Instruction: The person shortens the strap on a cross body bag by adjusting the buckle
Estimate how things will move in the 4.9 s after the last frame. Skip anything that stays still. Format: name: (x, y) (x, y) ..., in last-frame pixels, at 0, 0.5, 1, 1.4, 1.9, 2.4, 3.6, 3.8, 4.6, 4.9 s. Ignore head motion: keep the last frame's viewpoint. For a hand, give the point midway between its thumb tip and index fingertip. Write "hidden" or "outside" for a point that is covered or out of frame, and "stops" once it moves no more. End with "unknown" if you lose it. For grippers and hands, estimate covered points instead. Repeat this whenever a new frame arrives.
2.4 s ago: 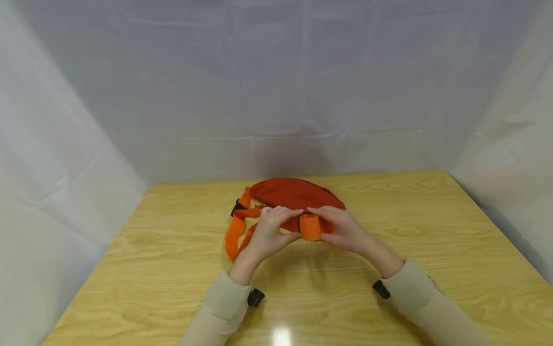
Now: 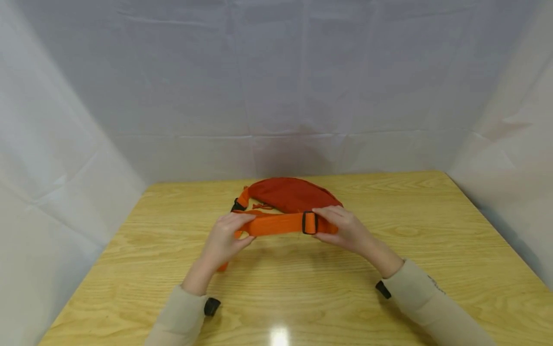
left hand: (250, 225) (247, 229) (247, 230) (243, 228) (235, 223) (236, 221) (296, 225) (294, 225) (299, 222) (301, 223)

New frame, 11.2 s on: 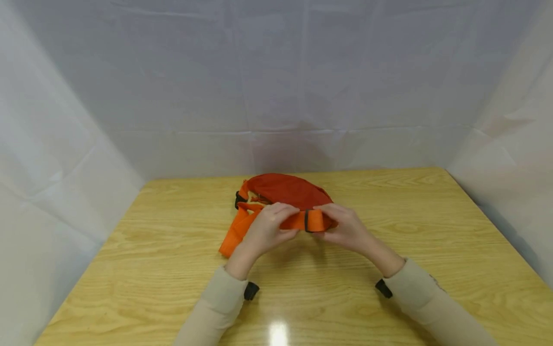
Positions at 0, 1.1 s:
left hand: (292, 219) (267, 235)
right hand: (304, 221) (314, 230)

